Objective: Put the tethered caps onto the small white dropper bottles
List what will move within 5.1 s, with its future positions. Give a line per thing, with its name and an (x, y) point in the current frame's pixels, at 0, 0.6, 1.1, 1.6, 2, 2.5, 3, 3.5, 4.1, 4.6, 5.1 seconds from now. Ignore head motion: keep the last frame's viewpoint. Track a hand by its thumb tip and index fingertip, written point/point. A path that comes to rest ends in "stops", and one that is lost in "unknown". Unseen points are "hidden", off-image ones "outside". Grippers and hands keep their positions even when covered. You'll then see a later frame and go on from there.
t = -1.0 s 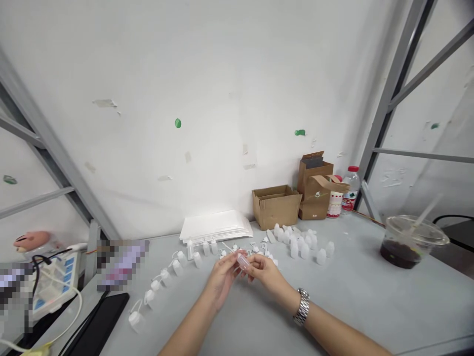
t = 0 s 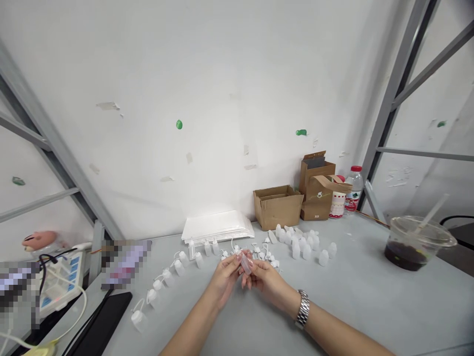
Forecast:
small white dropper bottle: (246, 264) (251, 257) (251, 252) (254, 252) (250, 258) (247, 263) (246, 263) (247, 260) (248, 260) (247, 264) (243, 262)
white tethered cap: (236, 249) (247, 246) (243, 245) (247, 245) (240, 250) (238, 255) (238, 255) (238, 253) (238, 257) (236, 257) (237, 252)
left hand: (242, 254)/(251, 253) (226, 249)/(228, 248) (226, 265)/(228, 264) (232, 253)/(230, 255) (237, 251)/(235, 253) (237, 252)/(239, 254) (237, 253)/(241, 256) (238, 253)/(240, 250) (238, 253)/(242, 252) (240, 256)/(243, 251) (236, 253)/(241, 251)
right hand: (248, 260)/(243, 276) (251, 252)/(252, 262) (251, 256)/(252, 254) (255, 255)/(254, 252) (251, 260)/(250, 257) (247, 268)/(247, 266) (249, 267)/(247, 267) (244, 260)/(246, 262) (247, 258)/(247, 265) (244, 269)/(248, 278) (245, 261)/(245, 271)

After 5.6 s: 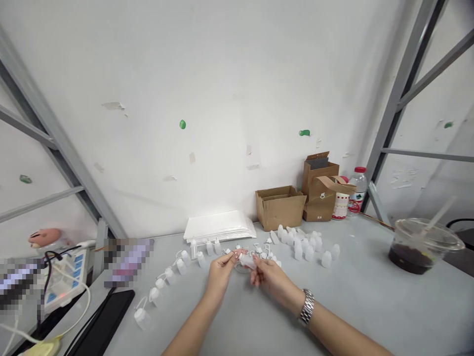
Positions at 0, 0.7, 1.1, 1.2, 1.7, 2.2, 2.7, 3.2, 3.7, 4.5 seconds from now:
small white dropper bottle: (248, 261) (246, 261) (245, 261) (244, 262) (252, 252) (255, 251) (256, 249) (261, 246) (253, 262) (250, 266)
white tethered cap: (241, 255) (240, 253) (239, 254) (239, 253) (243, 252) (240, 251) (246, 250) (255, 239) (243, 256) (241, 259)
left hand: (240, 253)/(244, 250) (240, 253)/(244, 249) (240, 253)/(243, 249) (240, 253)/(245, 250) (241, 256)/(244, 262) (240, 256)/(242, 265) (244, 257)/(246, 267) (233, 248)/(233, 247) (226, 245)/(227, 239) (233, 248)/(234, 244)
right hand: (253, 251)/(249, 271) (248, 262)/(251, 272) (249, 259)/(248, 270) (248, 263)/(248, 273) (258, 250)/(254, 267) (259, 254)/(254, 249) (259, 250)/(259, 253) (262, 249)/(266, 254) (253, 263)/(257, 268) (251, 270)/(253, 274)

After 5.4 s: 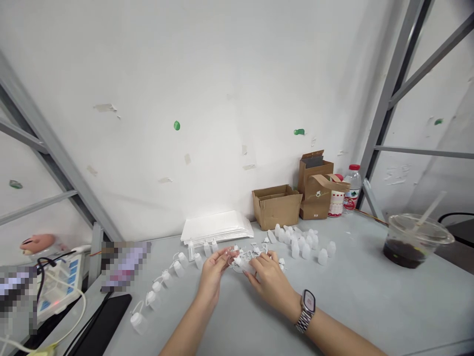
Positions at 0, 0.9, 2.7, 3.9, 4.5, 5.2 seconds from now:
small white dropper bottle: (247, 267) (246, 269) (188, 270) stops
white tethered cap: (237, 260) (239, 262) (187, 265) stops
small white dropper bottle: hidden hidden hidden (278, 238) (244, 283) (245, 286)
left hand: (231, 250)/(232, 248) (236, 254)/(237, 250) (191, 281)/(176, 265) (236, 260)/(240, 258) (237, 266)/(242, 264) (236, 263)/(240, 266)
right hand: (250, 271)/(251, 274) (248, 273)/(250, 278) (250, 256)/(250, 252) (269, 235)/(270, 235) (245, 290)/(238, 281) (245, 297)/(236, 278)

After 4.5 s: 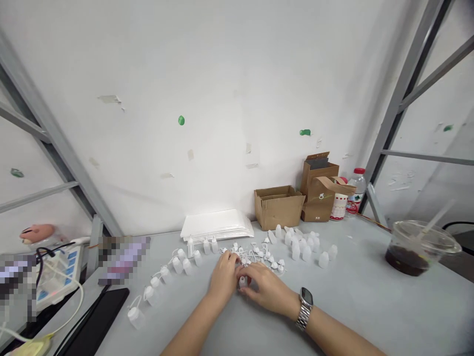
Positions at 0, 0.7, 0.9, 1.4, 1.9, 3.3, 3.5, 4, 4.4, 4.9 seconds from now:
small white dropper bottle: (243, 283) (244, 286) (244, 286) (244, 287) (245, 277) (246, 264) (247, 263) (246, 262) (245, 268) (247, 262)
white tethered cap: hidden hidden (236, 260) (231, 260) (232, 258) (237, 256) (239, 256) (236, 246) stops
left hand: (237, 265)/(242, 264) (235, 263)/(239, 265) (234, 259)/(236, 262) (229, 260)/(230, 261) (231, 256)/(233, 258) (238, 249)/(241, 247) (240, 250)/(243, 249) (243, 251)/(247, 251) (243, 254)/(252, 256) (245, 255)/(251, 253)
right hand: (244, 289)/(238, 281) (243, 297)/(236, 277) (243, 297)/(238, 285) (243, 297)/(238, 286) (246, 281)/(240, 274) (244, 268)/(243, 269) (244, 269)/(243, 270) (242, 267)/(244, 272) (246, 266)/(241, 279) (243, 264)/(247, 273)

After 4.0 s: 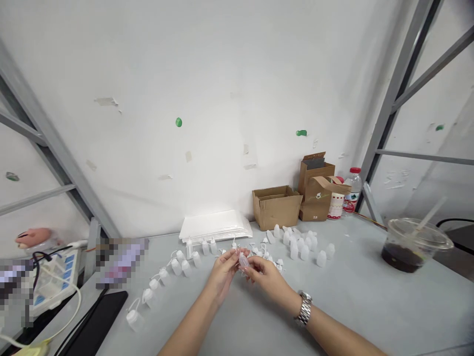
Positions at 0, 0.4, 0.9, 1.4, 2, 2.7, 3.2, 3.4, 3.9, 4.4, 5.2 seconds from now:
small white dropper bottle: (244, 262) (244, 268) (245, 262) (244, 261) (242, 266) (244, 257) (245, 259) (246, 260) (244, 263) (243, 260) (260, 252)
white tethered cap: (235, 246) (235, 247) (235, 247) (234, 248) (235, 246) (238, 244) (236, 246) (236, 246) (236, 250) (236, 245) (255, 238)
left hand: (242, 251)/(245, 251) (242, 254)/(251, 256) (244, 255)/(249, 253) (240, 250)/(245, 248) (240, 249)/(250, 249) (238, 246)/(248, 246) (244, 252)/(250, 249) (243, 253)/(249, 250) (246, 258)/(249, 257) (240, 252)/(246, 249) (241, 267)/(244, 265)
right hand: (241, 267)/(242, 272) (244, 266)/(240, 279) (242, 264)/(245, 273) (242, 266)/(241, 266) (245, 264)/(241, 275) (248, 257)/(244, 267) (244, 260)/(245, 270) (245, 259)/(245, 273) (243, 262)/(247, 276) (244, 259)/(244, 274) (259, 242)/(257, 255)

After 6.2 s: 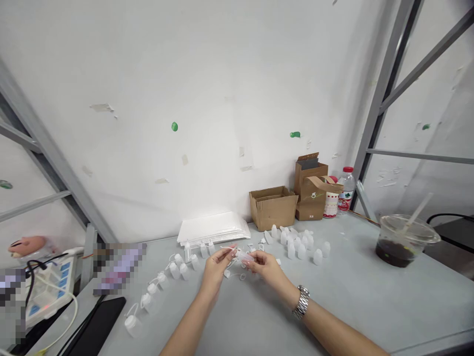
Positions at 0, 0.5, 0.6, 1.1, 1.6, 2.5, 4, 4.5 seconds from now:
right hand: (242, 261)/(246, 265) (243, 264)/(245, 262) (243, 263)/(246, 263) (246, 255)/(249, 259) (246, 254)/(248, 257) (245, 258)/(249, 259) (246, 258)/(248, 255) (247, 254)/(247, 266)

